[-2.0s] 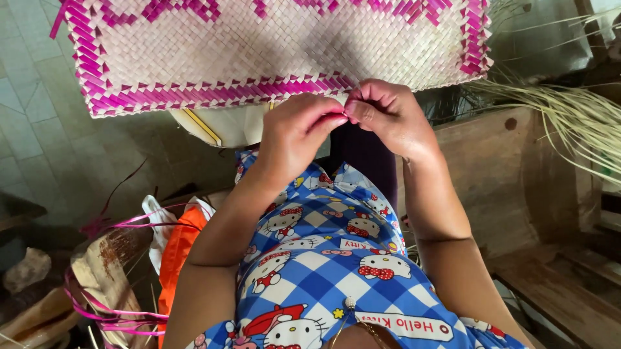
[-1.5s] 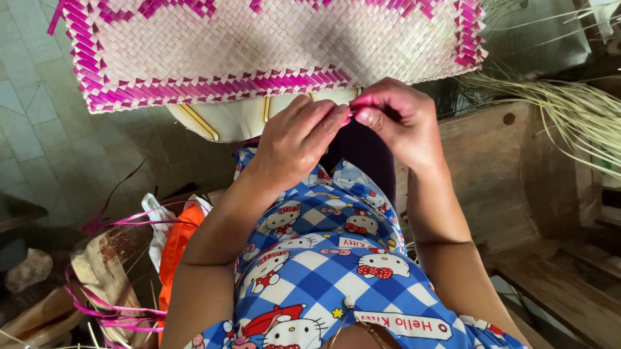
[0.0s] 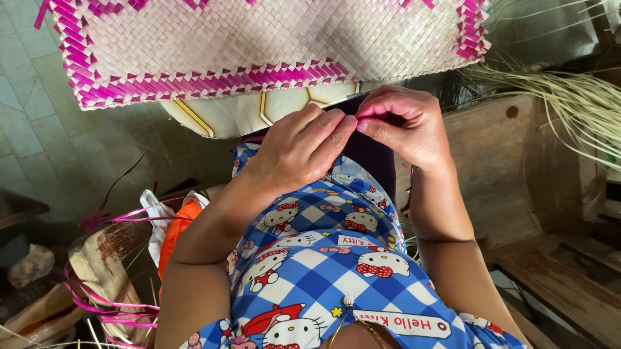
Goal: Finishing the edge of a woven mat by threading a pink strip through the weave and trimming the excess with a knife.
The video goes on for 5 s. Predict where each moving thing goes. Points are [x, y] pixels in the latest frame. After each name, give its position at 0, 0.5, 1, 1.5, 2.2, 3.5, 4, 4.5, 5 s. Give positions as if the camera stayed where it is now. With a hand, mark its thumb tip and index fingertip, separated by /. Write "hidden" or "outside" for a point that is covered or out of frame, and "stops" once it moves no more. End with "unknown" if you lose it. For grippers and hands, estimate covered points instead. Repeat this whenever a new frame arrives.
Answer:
long pink strip: [355, 118] [356, 116] [353, 107] [350, 99] [355, 109] [358, 117] [356, 122] [356, 119] [359, 118]
thin metal needle: hidden hidden hidden [359, 97] [365, 107] [363, 116] [361, 121] [369, 118] [366, 116]
left hand: [340, 129]/[352, 120] [345, 124]/[350, 118] [347, 116]/[350, 119] [342, 106]/[350, 100] [353, 113]/[358, 108] [355, 126]/[358, 117] [357, 130]/[359, 124] [357, 125]/[358, 118] [359, 126]/[362, 117]
right hand: [352, 122]/[360, 119] [356, 117]/[362, 119] [355, 115]/[357, 119] [370, 110]/[366, 99] [368, 114]/[373, 109] [366, 116]/[369, 114] [363, 123]/[368, 120] [373, 125]/[375, 119] [367, 125]/[369, 119]

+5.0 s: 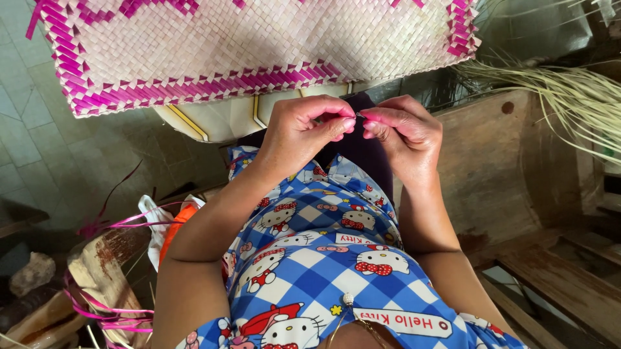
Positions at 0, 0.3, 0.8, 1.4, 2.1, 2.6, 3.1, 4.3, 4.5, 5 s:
long pink strip: [353, 116] [352, 117] [353, 118] [349, 114] [349, 113] [352, 111] [350, 112] [350, 113] [325, 153] [338, 157]
left hand: [353, 124]/[356, 115] [351, 123]/[354, 113] [351, 124]/[355, 116] [347, 115]/[343, 105] [349, 122]/[347, 109] [347, 115]/[350, 110] [348, 116]/[347, 116] [344, 119]/[346, 116] [345, 121]/[345, 118] [356, 113]/[351, 118]
right hand: [361, 123]/[363, 117] [360, 123]/[361, 118] [358, 123]/[358, 120] [357, 120]/[357, 118] [360, 119]/[358, 116] [355, 121]/[358, 116] [354, 121]/[353, 117] [357, 118]/[353, 116] [354, 115]/[350, 118] [358, 139]/[353, 133]

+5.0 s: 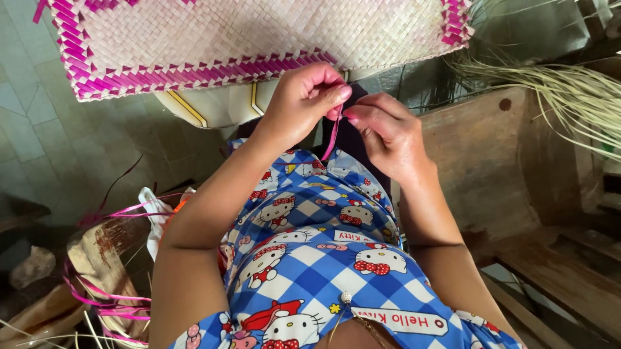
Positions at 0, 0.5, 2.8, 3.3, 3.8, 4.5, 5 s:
long pink strip: [333, 136] [363, 109] [350, 97] [350, 107] [368, 16] [376, 72] [267, 67]
left hand: [350, 91]/[345, 97] [362, 128]/[353, 115] [203, 121]/[207, 127] [199, 117]/[205, 126] [174, 58]/[177, 69] [346, 106]/[351, 93] [352, 110]/[351, 98]
right hand: [352, 117]/[347, 111] [363, 111]/[362, 112] unknown

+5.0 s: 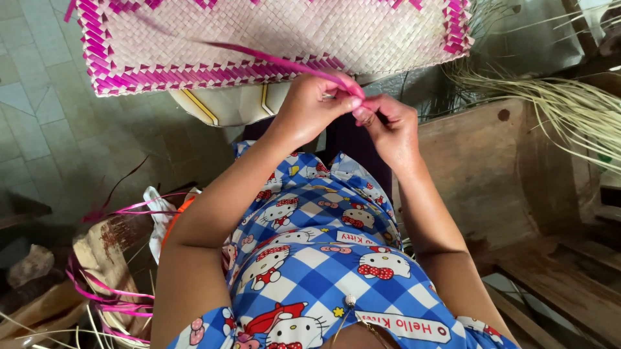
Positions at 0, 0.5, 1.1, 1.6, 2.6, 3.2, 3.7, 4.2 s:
woven mat with pink border: [277, 35] [277, 35] [277, 35] [277, 35] [274, 28] [254, 23] [269, 35] [263, 32]
long pink strip: [281, 62] [250, 55] [262, 82] [181, 34] [147, 68] [166, 58] hidden hidden
left hand: [361, 104]/[360, 93] [359, 98]/[349, 94] [360, 106]/[354, 98] [323, 136]/[330, 129] [280, 86]/[276, 90] [283, 86]/[279, 92] [286, 95]/[282, 90] [284, 90]/[280, 89]
right hand: [351, 108]/[356, 115] [360, 103]/[362, 101] [360, 102]/[358, 105] [475, 44]/[463, 47] [282, 12]/[291, 33] [289, 5]/[281, 26] unknown

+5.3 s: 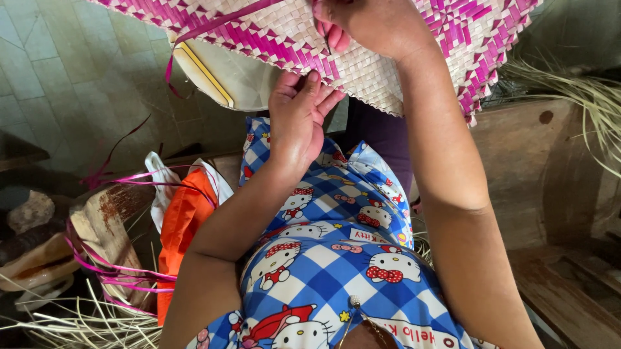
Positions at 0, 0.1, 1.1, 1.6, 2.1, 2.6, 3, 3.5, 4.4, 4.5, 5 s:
long pink strip: [215, 23] [216, 25] [212, 20] [239, 41] [240, 40] [232, 37] [227, 33] [230, 30] [232, 31] [231, 32] [238, 33]
left hand: [318, 75]/[315, 66] [318, 75]/[316, 65] [351, 101]/[315, 74] [325, 78]/[322, 92] [325, 79]/[324, 85] [325, 77]/[324, 70] [339, 81]/[321, 68] [333, 74]/[318, 64] [328, 71]/[331, 75] [327, 71]/[330, 79] [327, 71]/[331, 73]
right hand: [319, 1]/[323, 31] [319, 6]/[325, 36] [326, 27]/[328, 35] [323, 30]/[327, 37] [328, 28]/[325, 33] [328, 9]/[323, 34] [320, 1]/[327, 31] outside/[328, 26] [324, 1]/[328, 28] stops

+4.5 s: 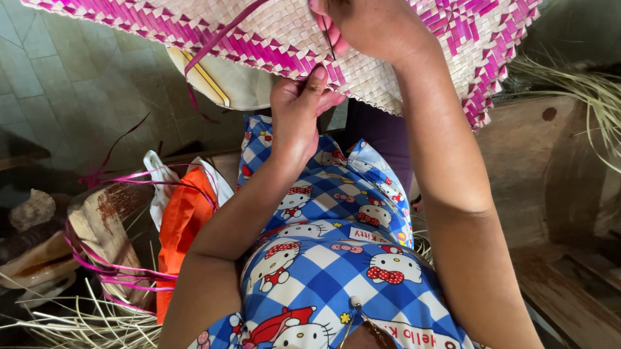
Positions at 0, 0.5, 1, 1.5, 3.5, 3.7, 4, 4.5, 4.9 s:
woven mat with pink border: [299, 23] [298, 22] [303, 25] [301, 30] outside outside outside outside [331, 0]
long pink strip: [223, 32] [230, 33] [235, 38] [243, 44] outside outside outside outside outside
thin metal needle: [330, 44] [328, 44] [330, 46] [331, 52] [347, 86] [349, 84] [353, 80] [360, 74] [366, 98]
left hand: [322, 71]/[325, 79] [322, 71]/[327, 72] [336, 81]/[321, 67] [357, 103]/[318, 98] [319, 68]/[311, 71] [326, 57]/[304, 71] [339, 53]/[329, 56] [329, 42]/[324, 39] [322, 40]/[315, 29]
right hand: [319, 0]/[322, 26] [315, 2]/[319, 26] [320, 8]/[324, 33] [322, 25]/[327, 42] unknown

